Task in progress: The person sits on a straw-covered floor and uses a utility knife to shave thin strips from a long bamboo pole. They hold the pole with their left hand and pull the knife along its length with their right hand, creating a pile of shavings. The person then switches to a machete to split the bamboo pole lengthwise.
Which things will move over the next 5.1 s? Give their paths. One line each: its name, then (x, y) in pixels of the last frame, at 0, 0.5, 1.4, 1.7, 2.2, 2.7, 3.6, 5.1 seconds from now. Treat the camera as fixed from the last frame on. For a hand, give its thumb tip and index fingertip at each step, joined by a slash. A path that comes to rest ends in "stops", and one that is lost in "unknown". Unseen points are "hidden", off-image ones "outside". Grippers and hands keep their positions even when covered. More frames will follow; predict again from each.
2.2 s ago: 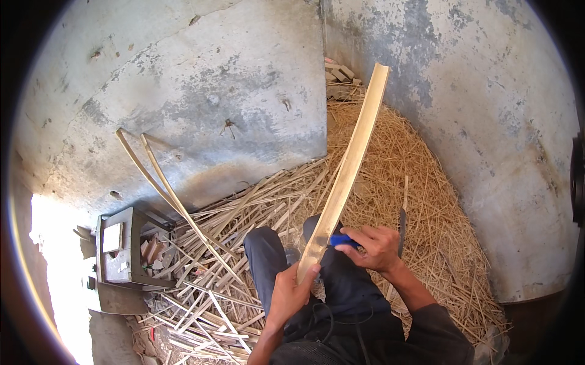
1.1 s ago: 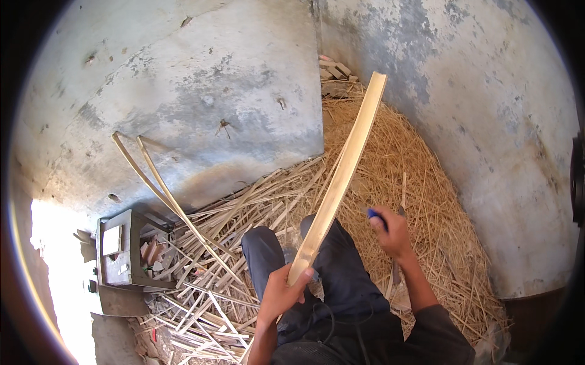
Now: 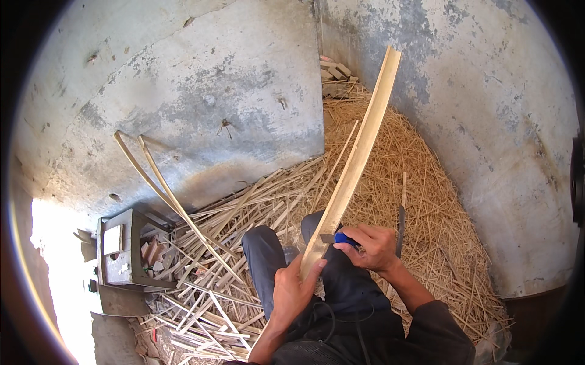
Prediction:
long split bamboo strip: (355, 168) (354, 168) (338, 206) (338, 233) (317, 186) (352, 158) (352, 160) (336, 226)
blue-handled utility knife: (342, 238) (344, 230) (380, 165) (423, 136) (387, 204) (347, 240) (342, 237) (433, 123)
left hand: (323, 262)/(314, 261) (320, 265)/(312, 264) (305, 286)/(298, 285) (297, 303)/(290, 305) (296, 273)/(289, 277) (316, 262)/(317, 257) (317, 263)/(316, 256) (297, 301)/(294, 308)
right hand: (336, 245)/(345, 234) (342, 233)/(351, 221) (372, 165)/(378, 159) (417, 130)/(421, 134) (387, 204)/(386, 209) (341, 249)/(346, 233) (336, 245)/(346, 231) (424, 117)/(427, 120)

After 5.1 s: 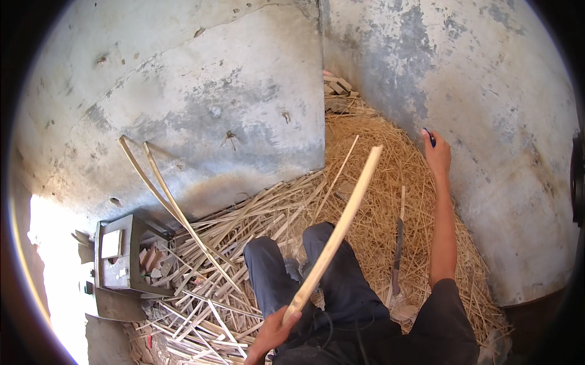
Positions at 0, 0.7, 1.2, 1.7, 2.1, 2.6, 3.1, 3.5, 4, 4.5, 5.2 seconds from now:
long split bamboo strip: (336, 237) (347, 178) (344, 179) (344, 180) (344, 179) (352, 215) (340, 232) (333, 185) (347, 177) (344, 180) (341, 182)
blue-handled utility knife: (431, 138) (337, 255) (335, 251) (336, 249) (335, 248) (390, 184) (422, 158) (342, 248) (332, 257) (339, 244) (329, 263)
left hand: (298, 310)/(295, 317) (314, 274)/(314, 282) (318, 273)/(303, 279) (317, 274)/(301, 279) (314, 278)/(299, 281) (312, 302)/(296, 304) (306, 309)/(290, 314) (311, 279)/(295, 283) (318, 274)/(302, 276) (316, 275)/(301, 279) (314, 279)/(300, 283)
right hand: (422, 132)/(425, 135) (331, 261)/(338, 248) (330, 259)/(339, 246) (330, 257)/(339, 243) (329, 256)/(340, 243) (385, 186)/(390, 181) (414, 154)/(415, 157) (338, 252)/(343, 239) (326, 265)/(333, 252) (337, 244)/(345, 234) (323, 268)/(329, 255)

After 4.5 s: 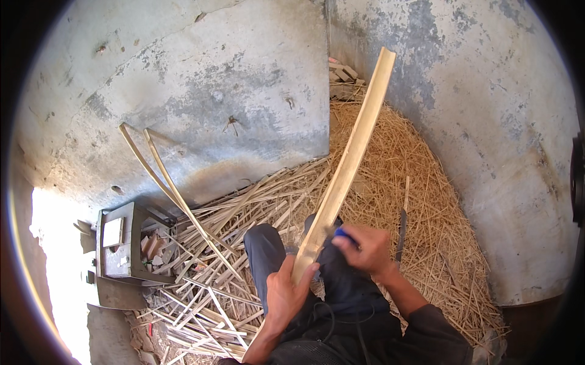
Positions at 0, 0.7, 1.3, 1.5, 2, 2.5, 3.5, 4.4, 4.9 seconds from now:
long split bamboo strip: (348, 168) (345, 169) (340, 171) (341, 171) (334, 183) (328, 203) (307, 229) (352, 159) (352, 158)
blue-handled utility knife: (341, 234) (330, 253) (327, 249) (327, 248) (334, 234) (359, 187) hidden (347, 239) (340, 238)
left hand: (316, 265)/(301, 269) (315, 269)/(300, 273) (313, 267)/(298, 270) (311, 267)/(297, 271) (308, 272)/(294, 276) (300, 289)/(287, 292) (286, 301)/(281, 304) (313, 259)/(314, 260) (318, 260)/(311, 257)
right hand: (339, 234)/(347, 224) (324, 259)/(331, 245) (321, 256)/(329, 243) (321, 255)/(330, 243) (328, 240)/(336, 231) (355, 189)/(360, 180) (401, 182)/(406, 188) (338, 245)/(342, 230) (331, 247)/(340, 233)

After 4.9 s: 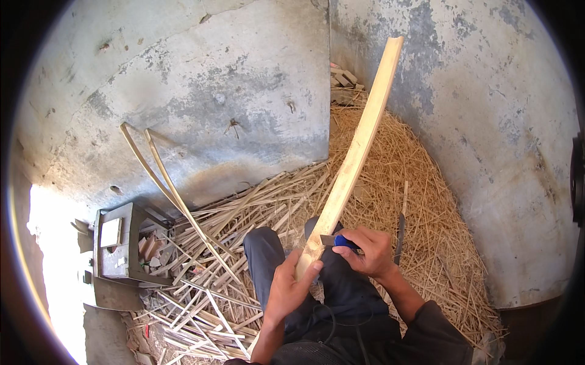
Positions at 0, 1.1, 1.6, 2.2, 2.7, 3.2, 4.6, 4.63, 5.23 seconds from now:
long split bamboo strip: (354, 162) (339, 195) (341, 236) (341, 169) (345, 169) (342, 172) (331, 200) (333, 194) (350, 170)
blue-handled utility knife: (342, 241) (367, 189) (419, 144) (336, 242) (334, 243) (333, 240) (391, 184) (379, 197) (336, 248)
left hand: (319, 263)/(312, 260) (308, 284)/(296, 286) (300, 310)/(290, 312) (303, 258)/(312, 272) (310, 261)/(314, 268) (310, 264)/(308, 268) (298, 287)/(293, 293) (300, 283)/(294, 289) (318, 267)/(303, 269)
right hand: (333, 250)/(342, 235) (359, 191)/(364, 182) (410, 139)/(412, 141) (333, 248)/(338, 234) (328, 251)/(335, 237) (328, 248)/(338, 236) (383, 186)/(385, 183) (372, 200)/(376, 194) (328, 256)/(338, 243)

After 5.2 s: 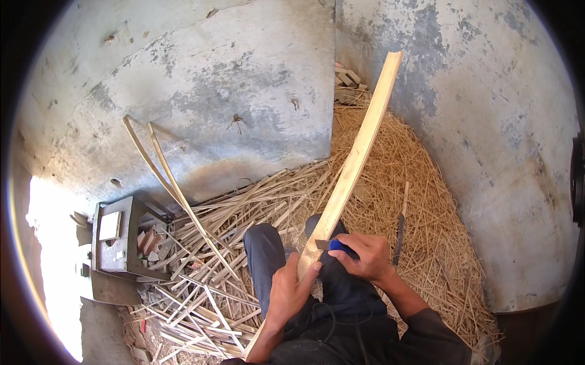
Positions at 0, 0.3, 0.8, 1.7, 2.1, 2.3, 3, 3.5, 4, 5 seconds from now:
long split bamboo strip: (353, 168) (351, 169) (349, 207) (354, 165) (354, 165) (355, 165) (351, 199) (337, 217) (336, 210) (357, 158)
blue-handled utility knife: (337, 245) (336, 242) (392, 172) (339, 246) (337, 246) (340, 244) (386, 179) (395, 144) (403, 186) (338, 251)
left hand: (318, 265)/(304, 266) (317, 265)/(302, 266) (307, 293)/(293, 294) (319, 268)/(298, 269) (321, 270)/(299, 270) (322, 271)/(300, 271) (314, 290)/(297, 289) (303, 303)/(285, 302) (301, 296)/(286, 294) (318, 265)/(319, 256)
right hand: (329, 253)/(339, 240) (330, 251)/(339, 238) (387, 168)/(390, 165) (329, 254)/(338, 239) (329, 253)/(339, 240) (332, 252)/(343, 238) (375, 182)/(381, 176) (389, 142)/(390, 141) (400, 188)/(406, 185) (330, 259)/(336, 244)

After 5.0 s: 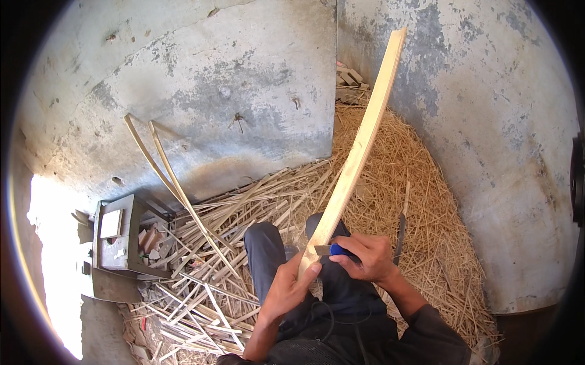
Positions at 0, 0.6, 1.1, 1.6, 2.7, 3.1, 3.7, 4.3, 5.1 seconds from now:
long split bamboo strip: (357, 157) (352, 159) (354, 174) (342, 194) (332, 176) (347, 152) (348, 151) (348, 154) (343, 189)
blue-handled utility knife: (337, 250) (332, 249) (363, 215) (376, 177) (400, 171) (351, 235) (330, 245) (331, 242) (372, 180)
left hand: (318, 264)/(319, 254) (313, 266)/(315, 258) (313, 274)/(314, 274) (305, 284)/(303, 295) (298, 276)/(296, 287) (305, 259)/(308, 272) (318, 258)/(309, 249) (316, 258)/(306, 253) (309, 281)/(298, 283)
right hand: (330, 258)/(336, 243) (328, 256)/(335, 242) (349, 225)/(358, 212) (371, 178)/(376, 169) (399, 173)/(402, 172) (343, 242)/(350, 228) (325, 254)/(332, 239) (326, 250)/(334, 236) (370, 176)/(375, 169)

